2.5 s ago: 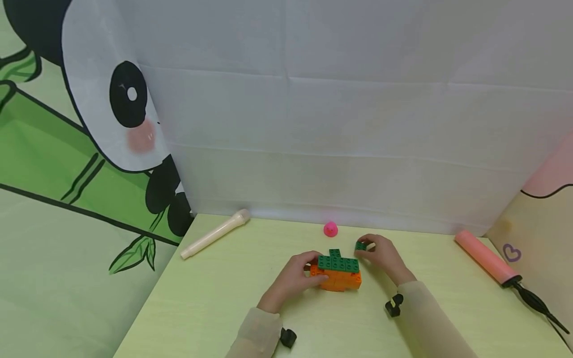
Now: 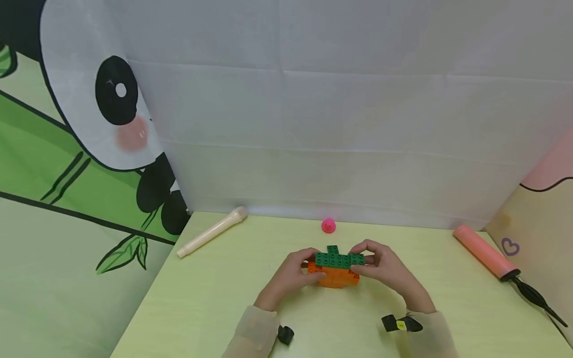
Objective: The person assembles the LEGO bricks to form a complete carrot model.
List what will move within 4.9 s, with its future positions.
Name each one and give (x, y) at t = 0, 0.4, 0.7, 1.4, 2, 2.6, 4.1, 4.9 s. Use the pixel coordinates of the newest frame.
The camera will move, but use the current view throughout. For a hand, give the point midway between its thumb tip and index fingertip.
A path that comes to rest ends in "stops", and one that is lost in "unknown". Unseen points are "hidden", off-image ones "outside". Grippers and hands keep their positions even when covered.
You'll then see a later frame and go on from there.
left hand: (318, 265) (318, 266) (318, 265) (318, 265) (317, 265) (317, 266) (308, 253) (315, 257)
right hand: (343, 261) (342, 261) (342, 261) (341, 261) (340, 263) (335, 266) (331, 275) (331, 275)

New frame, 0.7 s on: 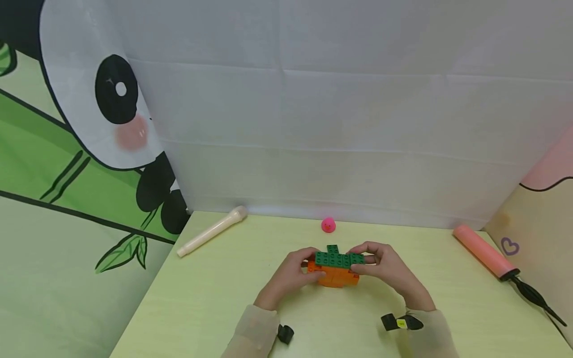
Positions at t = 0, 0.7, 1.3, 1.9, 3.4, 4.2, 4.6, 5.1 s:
orange and green LEGO carrot model: (334, 271) (333, 270) (333, 271) (333, 270) (329, 277) (329, 278) (327, 283) (326, 283)
small green square LEGO brick: (356, 260) (356, 259) (355, 261) (356, 260) (354, 267) (354, 268) (353, 273) (352, 273)
small green square LEGO brick: (332, 249) (332, 249) (332, 249) (332, 249) (332, 249) (329, 254) (313, 256) (310, 260)
left hand: (318, 264) (317, 264) (317, 265) (316, 265) (308, 253) (314, 257) (302, 251) (305, 258)
right hand: (342, 260) (341, 260) (340, 262) (335, 265) (331, 274) (331, 275) (328, 280) (327, 281)

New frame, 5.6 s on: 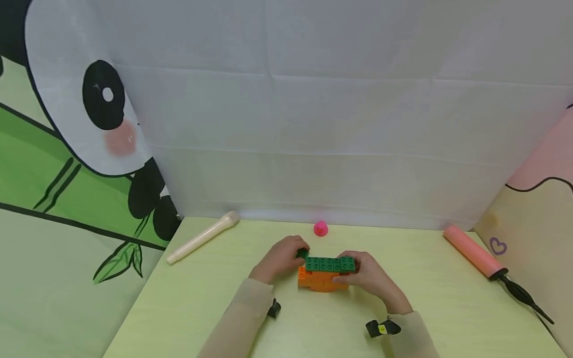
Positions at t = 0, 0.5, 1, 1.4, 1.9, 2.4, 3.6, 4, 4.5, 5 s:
orange and green LEGO carrot model: (324, 274) (326, 270) (326, 268) (326, 266) (328, 264) (330, 260) (330, 260) (329, 260) (328, 265) (327, 264)
small green square LEGO brick: (348, 264) (349, 259) (348, 257) (349, 256) stops
small green square LEGO brick: (303, 254) (300, 249) (300, 246) (301, 242) (309, 247) (312, 242) (312, 243) stops
left hand: (298, 254) (297, 249) (296, 246) (299, 243) (307, 249) (311, 246) (310, 246) (306, 247) (296, 264) (297, 263)
right hand: (325, 273) (327, 268) (326, 266) (326, 263) (327, 261) (329, 257) (329, 257) (331, 257) (344, 272) (340, 268)

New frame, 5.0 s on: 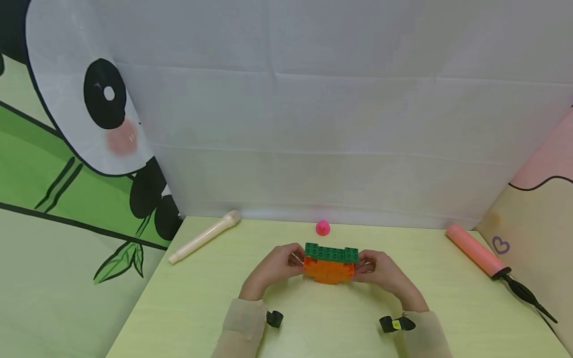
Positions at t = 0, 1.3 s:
orange and green LEGO carrot model: (329, 266) (332, 248)
small green square LEGO brick: (352, 255) (346, 228)
small green square LEGO brick: (312, 249) (314, 229)
left hand: (299, 265) (305, 252)
right hand: (343, 271) (343, 249)

